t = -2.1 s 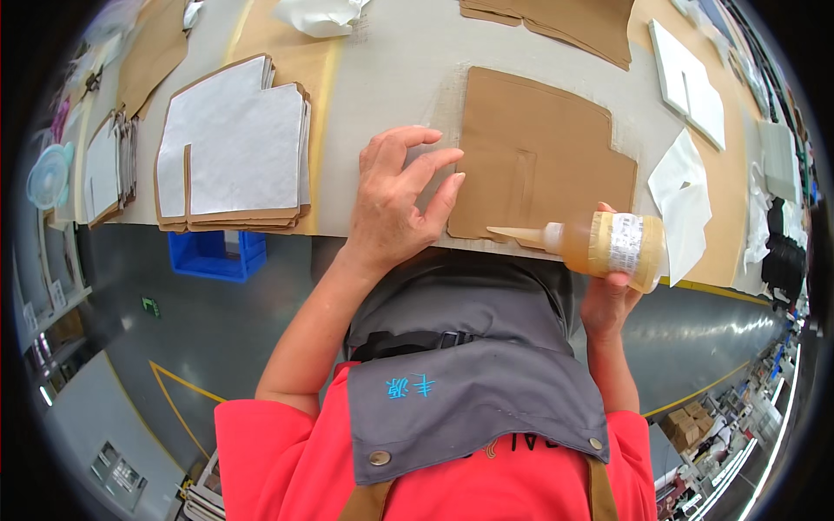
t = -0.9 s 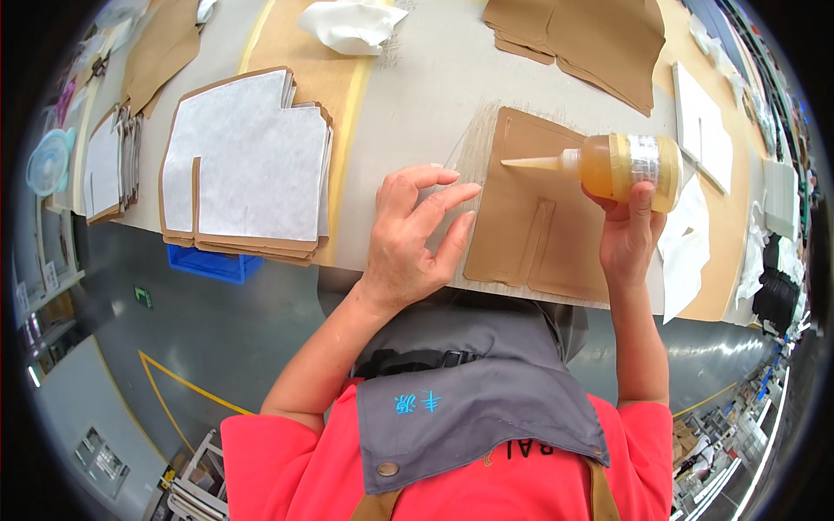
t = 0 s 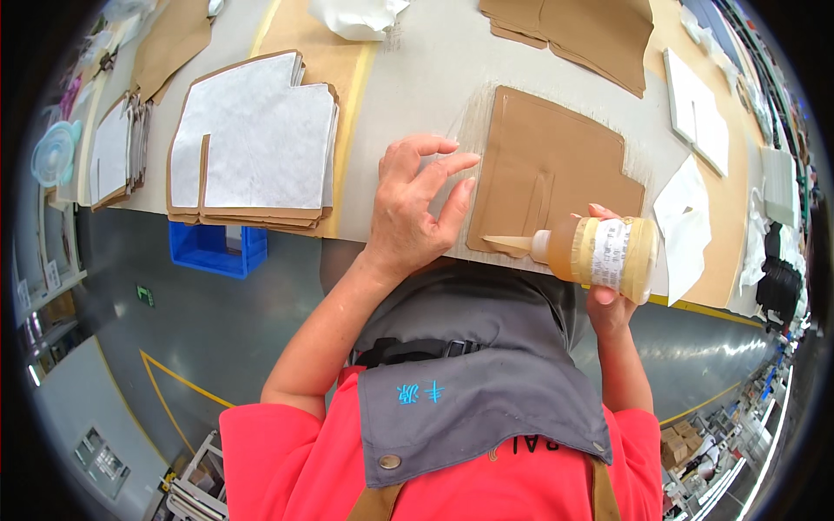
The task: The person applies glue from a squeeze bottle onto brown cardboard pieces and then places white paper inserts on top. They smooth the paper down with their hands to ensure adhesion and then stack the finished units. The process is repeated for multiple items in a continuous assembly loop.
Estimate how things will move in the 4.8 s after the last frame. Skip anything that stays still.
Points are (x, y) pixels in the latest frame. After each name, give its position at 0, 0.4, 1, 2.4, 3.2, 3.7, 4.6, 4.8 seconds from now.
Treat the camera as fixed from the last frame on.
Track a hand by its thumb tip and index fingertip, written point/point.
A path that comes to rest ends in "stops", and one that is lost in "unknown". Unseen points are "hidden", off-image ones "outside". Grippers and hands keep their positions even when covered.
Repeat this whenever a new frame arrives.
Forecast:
glue squeeze bottle: (593, 251) (619, 144) (655, 213) (738, 228) stops
white paper insert: (683, 221) (683, 221) (683, 221) (692, 240) (728, 264) (590, 213) (580, 186) (579, 186)
left hand: (460, 181)/(471, 162) (460, 183)/(470, 164) (459, 183)/(469, 162) (671, 219)/(696, 168) (771, 274)/(764, 266) (520, 154)/(526, 145) (512, 120)/(529, 128) (513, 122)/(531, 133)
right hand: (602, 305)/(621, 210) (645, 159)/(622, 129) (696, 219)/(650, 179) (710, 208)/(715, 211) (717, 285)/(715, 240) (616, 263)/(605, 245) (624, 228)/(617, 212) (624, 225)/(619, 210)

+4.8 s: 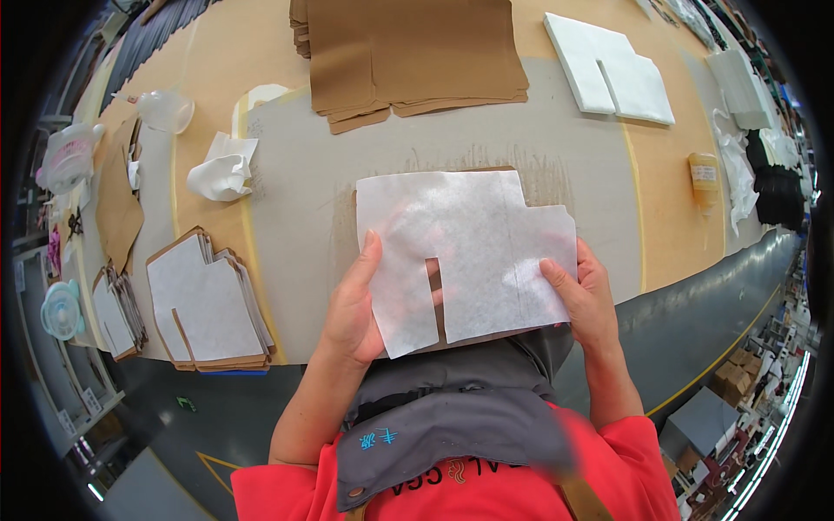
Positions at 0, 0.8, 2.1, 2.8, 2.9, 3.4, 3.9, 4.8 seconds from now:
left hand: (371, 229)/(410, 212) (374, 231)/(415, 224) (382, 228)/(420, 226) (384, 273)/(414, 272) (386, 283)/(414, 281) (399, 324)/(422, 328) (375, 335)/(406, 313) (446, 328)/(473, 305)

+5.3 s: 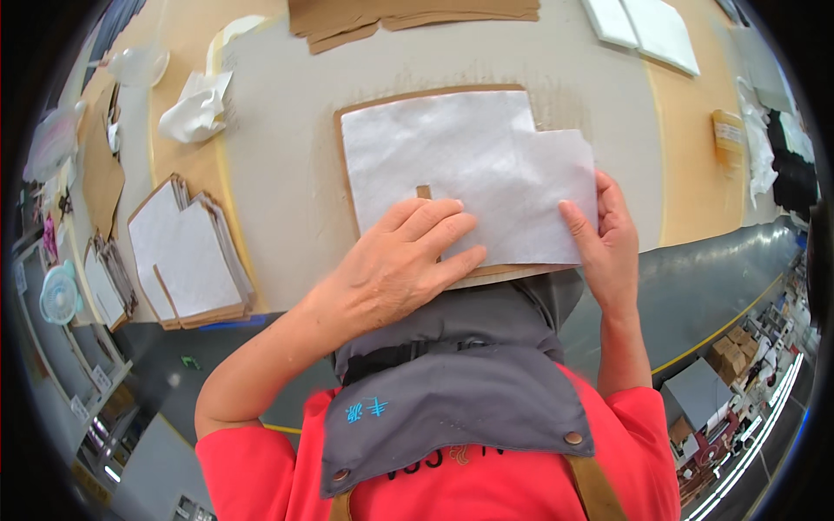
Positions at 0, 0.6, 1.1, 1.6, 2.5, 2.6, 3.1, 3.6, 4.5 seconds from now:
left hand: (444, 266)/(483, 245) (513, 211)/(548, 189) (508, 208)/(556, 196) (421, 173)/(437, 131) (383, 272)/(418, 260) (379, 272)/(418, 260) (358, 284)/(390, 265) (365, 249)/(384, 211) (464, 215)/(445, 137)
right hand: (565, 201)/(577, 168) (583, 214)/(601, 180) (593, 253)/(578, 235) (458, 193)/(466, 114) (481, 302)/(469, 254) (484, 305)/(469, 260) (473, 305)/(466, 251) (454, 274)/(461, 196) (521, 252)/(556, 163)

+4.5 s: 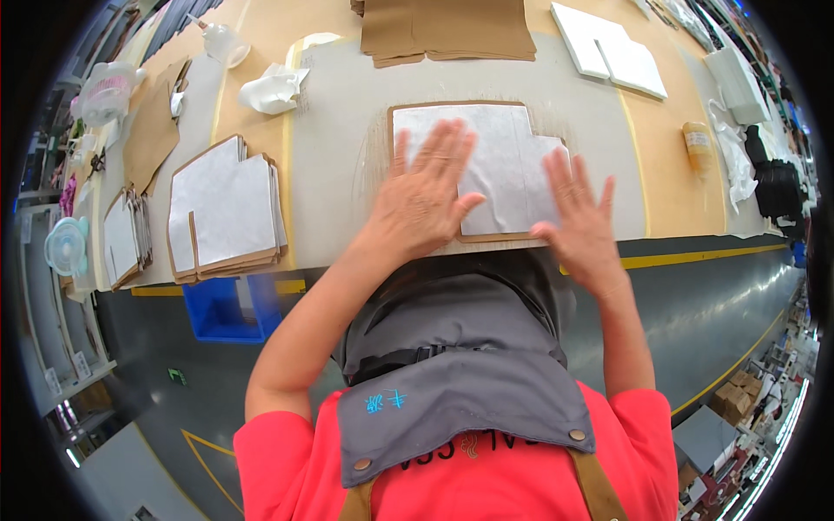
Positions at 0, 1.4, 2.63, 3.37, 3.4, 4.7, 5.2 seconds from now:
brown notched cardboard piece: (477, 172) (479, 171) (238, 206) (222, 213) stops
white paper insert: (482, 172) (485, 166) (234, 203) (222, 206) stops
brown notched cardboard piece: (446, 25) (446, 25) (446, 25) (427, 4) (425, 3) (459, 110) (465, 172)
left hand: (479, 198)/(467, 135) (457, 185)/(436, 128) (185, 203)/(160, 190) (211, 151)/(205, 128) (225, 137)/(219, 114) (391, 112)/(373, 72) (396, 165)/(386, 130)
right hand: (525, 233)/(549, 160) (513, 129)/(528, 122) (256, 130)/(263, 104) (417, 55)/(418, 53) (416, 55)/(416, 54) (566, 125)/(554, 117) (541, 172)/(557, 140)

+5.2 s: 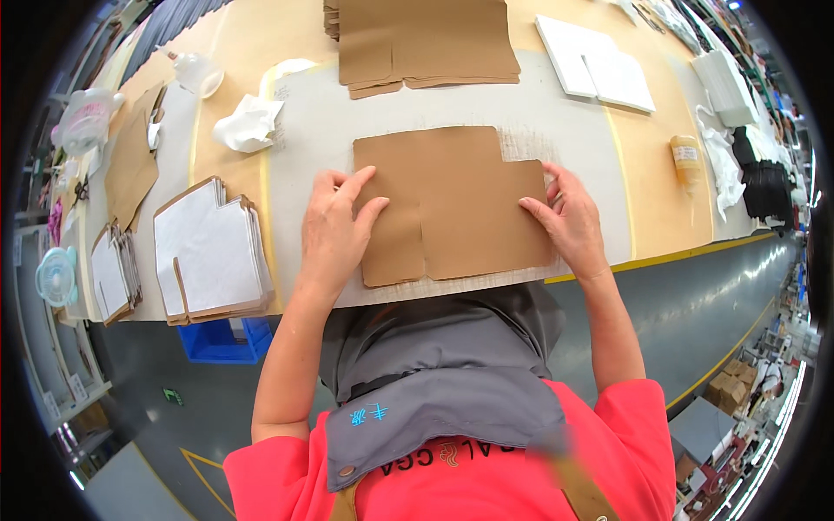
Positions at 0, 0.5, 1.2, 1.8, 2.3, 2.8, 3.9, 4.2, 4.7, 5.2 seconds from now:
glue squeeze bottle: (685, 160) (682, 160) (658, 166) (462, 158) (444, 172) (493, 178) (586, 168) (594, 185) (604, 212) (619, 224)
left hand: (379, 202)/(368, 166) (440, 253)/(445, 195) (404, 244)/(408, 196) (391, 255)/(384, 225) (392, 257)/(383, 225) (389, 257)/(383, 226) (378, 258)/(376, 226) (378, 254)/(375, 226) (372, 253)/(371, 224) (367, 248)/(368, 222)
right hand: (527, 202)/(544, 168) (672, 156)/(677, 151) (687, 198)/(665, 162) (441, 223)/(500, 120) (424, 233)/(465, 136) (466, 239)/(521, 151) (577, 190)/(630, 155) (586, 207)/(632, 170) (590, 238)/(645, 198) (612, 243)/(654, 211)

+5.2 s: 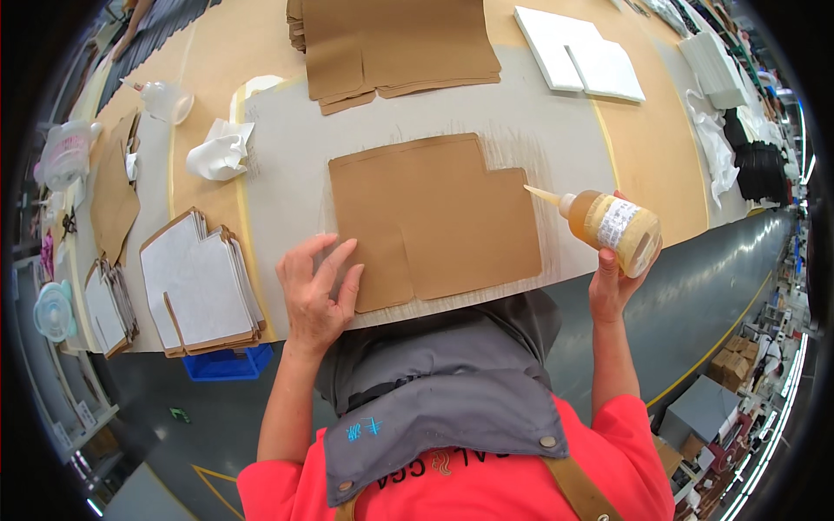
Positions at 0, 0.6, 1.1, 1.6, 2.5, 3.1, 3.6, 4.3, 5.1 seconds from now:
glue squeeze bottle: (610, 227) (617, 278) (619, 302) (592, 295) (591, 246) (487, 256) (518, 233) (536, 292) (518, 203)
right hand: (603, 249)/(647, 210) (609, 306)/(652, 259) (618, 324)/(649, 284) (609, 315)/(605, 279) (628, 271)/(591, 224) (451, 307)/(506, 214) (498, 276)/(545, 192) (519, 339)/(553, 241) (527, 226)/(532, 171)

